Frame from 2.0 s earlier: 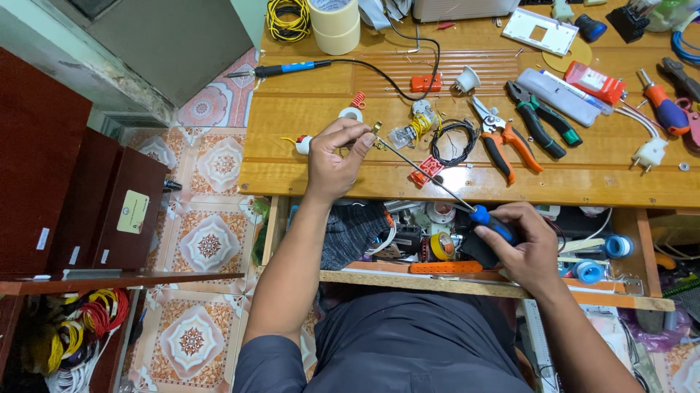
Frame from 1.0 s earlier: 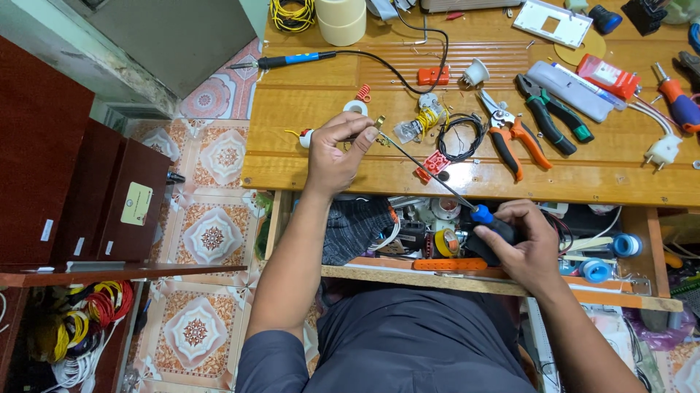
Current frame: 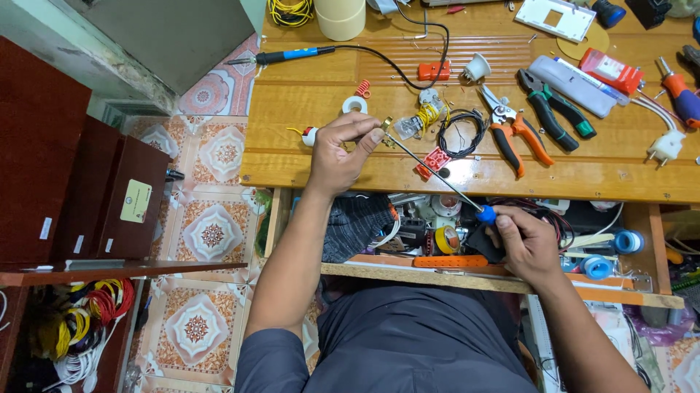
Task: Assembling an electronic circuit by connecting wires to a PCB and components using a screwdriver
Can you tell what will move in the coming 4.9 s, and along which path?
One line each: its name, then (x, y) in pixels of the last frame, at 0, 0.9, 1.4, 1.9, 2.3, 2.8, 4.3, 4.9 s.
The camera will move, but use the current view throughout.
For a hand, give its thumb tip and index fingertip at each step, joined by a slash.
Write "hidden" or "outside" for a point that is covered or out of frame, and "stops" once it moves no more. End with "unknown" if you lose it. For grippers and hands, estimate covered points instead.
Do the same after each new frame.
small brass plug pin: (388, 141) (383, 154) stops
right hand: (500, 217)/(488, 212) (494, 229)/(517, 218) (498, 233)/(515, 220) (501, 238)/(496, 218) (503, 231)/(503, 219) (496, 236)/(511, 225) (496, 234)/(505, 219) (486, 242)/(502, 220)

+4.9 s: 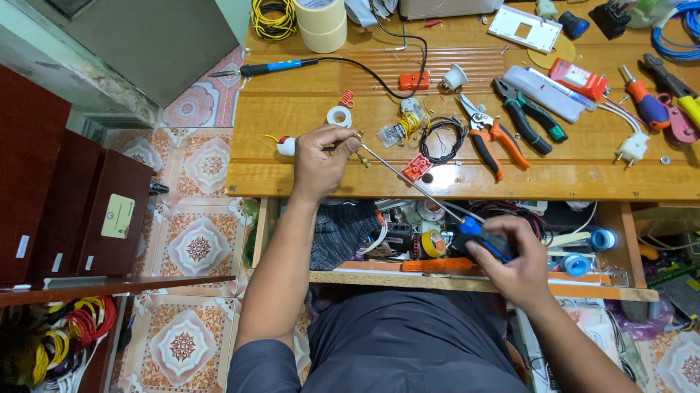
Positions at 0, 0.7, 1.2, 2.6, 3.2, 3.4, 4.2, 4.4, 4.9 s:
blue and black screwdriver: (462, 221) (461, 221) (462, 220) (543, 200) (588, 97) (576, 92) (565, 87) stops
white lamp socket with metal stem and yellow wires: (288, 146) (289, 145) (289, 147) (298, 144) (300, 145) (298, 148) (305, 145) (307, 144) (312, 143)
left hand: (360, 137)/(362, 138) (361, 137)/(362, 138) (359, 138)/(364, 139) (375, 147)/(373, 144) (373, 143)/(379, 139) (374, 142)/(377, 139) (386, 151)/(387, 148) (390, 154)/(390, 151) (392, 156)/(394, 151)
right hand: (472, 244)/(486, 223) (479, 234)/(471, 225) (472, 238)/(479, 223) (552, 207)/(544, 196) (594, 113)/(606, 96) (582, 103)/(597, 88) (403, 166)/(403, 140) (402, 165)/(402, 149) (405, 159)/(404, 149)

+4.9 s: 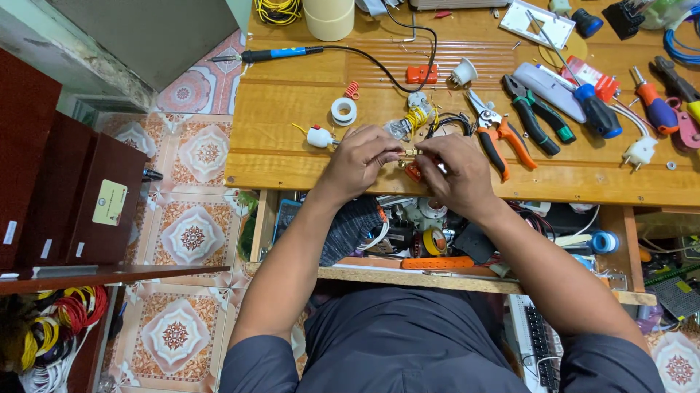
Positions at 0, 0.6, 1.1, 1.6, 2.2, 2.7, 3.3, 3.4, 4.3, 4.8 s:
blue and black screwdriver: (582, 88) (582, 88) (582, 88) (582, 88) (582, 88) (586, 92) (688, 67) outside (522, 162) (517, 155)
white lamp socket with metal stem and yellow wires: (322, 138) (321, 136) (316, 144) (328, 157) (328, 163) (313, 157) stops
left hand: (402, 153)/(404, 148) (393, 149)/(397, 141) (386, 134)/(389, 126) (399, 144)/(400, 135) (397, 145)/(396, 135) (378, 146)/(380, 136) (423, 193)/(410, 162) (422, 193)/(409, 162) (409, 178)/(412, 161) (409, 176)/(411, 165)
right hand: (415, 156)/(415, 146) (424, 150)/(423, 135) (420, 177)/(423, 161) (428, 174)/(431, 154) (552, 114)/(564, 103) (598, 119)/(619, 102) outside outside (572, 148)/(590, 134) (563, 136)/(577, 127)

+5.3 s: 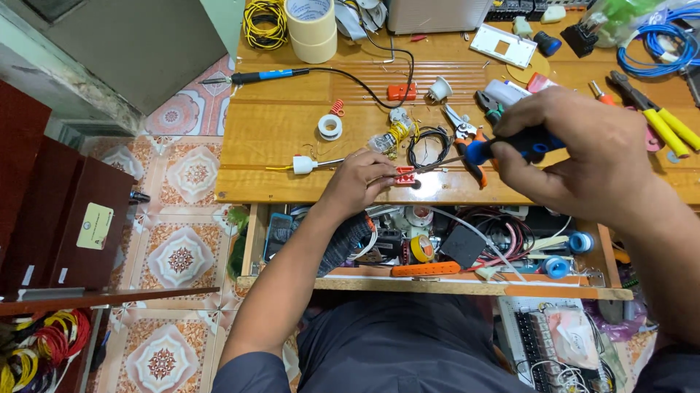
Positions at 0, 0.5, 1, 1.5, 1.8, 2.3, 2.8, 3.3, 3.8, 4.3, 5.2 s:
blue and black screwdriver: (474, 154) (429, 135) (424, 115) (427, 120) (422, 124) (416, 128) (421, 135) (417, 134) (434, 127) (430, 134) (453, 142)
right hand: (496, 144)/(506, 136) (422, 110)/(431, 96) (430, 55)/(451, 62) (435, 101)/(425, 55) (422, 98)/(405, 48) (419, 108)/(404, 52) (408, 90)/(403, 78) (445, 107)/(412, 80) (417, 120)/(426, 69) (454, 123)/(438, 81) (466, 116)/(454, 102)

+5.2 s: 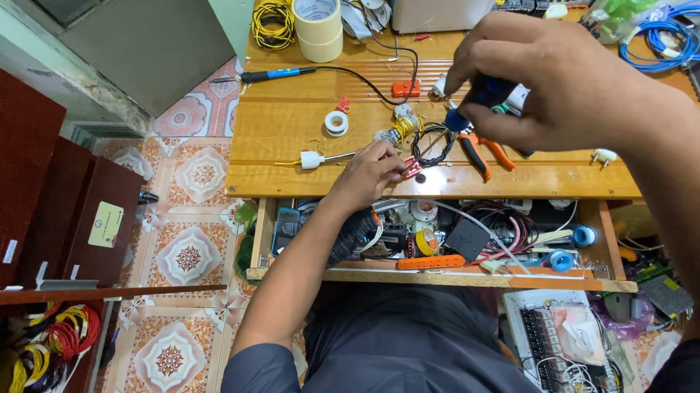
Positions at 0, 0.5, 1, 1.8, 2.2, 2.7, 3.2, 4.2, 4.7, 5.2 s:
blue and black screwdriver: (455, 122) (532, 104) (694, 73) (579, 99) (615, 93) (647, 71) (505, 131) (475, 155) (471, 158) (469, 159)
white lamp socket with metal stem and yellow wires: (312, 159) (312, 159) (312, 159) (312, 159) (309, 159) (308, 156) (300, 152) (284, 142) stops
left hand: (398, 177)/(404, 169) (405, 174)/(402, 167) (394, 166)/(395, 161) (368, 152)/(379, 140) (374, 152)/(374, 144) (364, 119)/(366, 113) (353, 100)/(353, 93) (347, 111)/(344, 109) (347, 112)/(346, 108) (348, 119)/(349, 111)
right hand: (467, 102)/(456, 90) (574, 95)/(583, 63) outside (579, 113)/(591, 110) (621, 115)/(619, 110) (644, 103)/(649, 106) (526, 149)/(537, 151) (501, 165)/(512, 165) (496, 166)/(506, 165) (493, 166)/(503, 166)

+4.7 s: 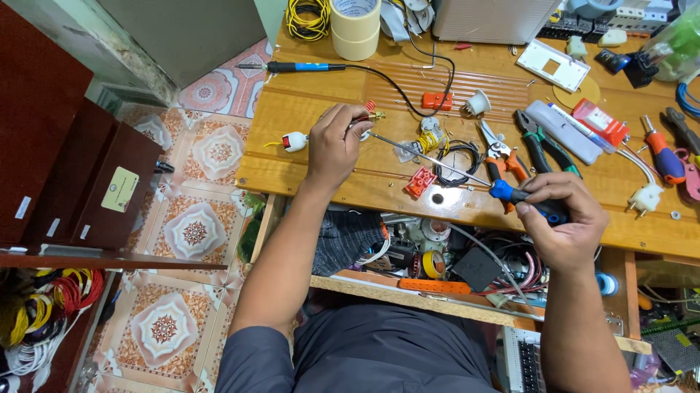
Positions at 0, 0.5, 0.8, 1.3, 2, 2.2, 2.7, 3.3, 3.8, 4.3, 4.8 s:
blue and black screwdriver: (493, 187) (490, 187) (492, 185) (492, 183) (496, 182) (505, 184) (513, 187) (511, 183) (509, 183) (519, 183) (517, 182)
white lamp socket with metal stem and yellow wires: (296, 142) (293, 140) (289, 137) (291, 137) (290, 130) (300, 126) (310, 125) (304, 126) stops
left hand: (368, 118)/(367, 115) (368, 125)/(370, 117) (369, 128)/(372, 120) (370, 128)/(372, 121) (370, 134)/(375, 130) (374, 136)/(384, 134) (379, 143)/(389, 142) (379, 144)/(387, 143) (383, 153)/(386, 145) stops
right hand: (519, 200)/(530, 202) (516, 200)/(526, 202) (518, 197)/(527, 201) (518, 195)/(526, 198) (522, 197)/(544, 183) (568, 190)/(557, 182) (561, 199)/(590, 185) (561, 202)/(573, 186) (564, 181)/(577, 180) (579, 180)/(588, 183) (576, 179)/(586, 184)

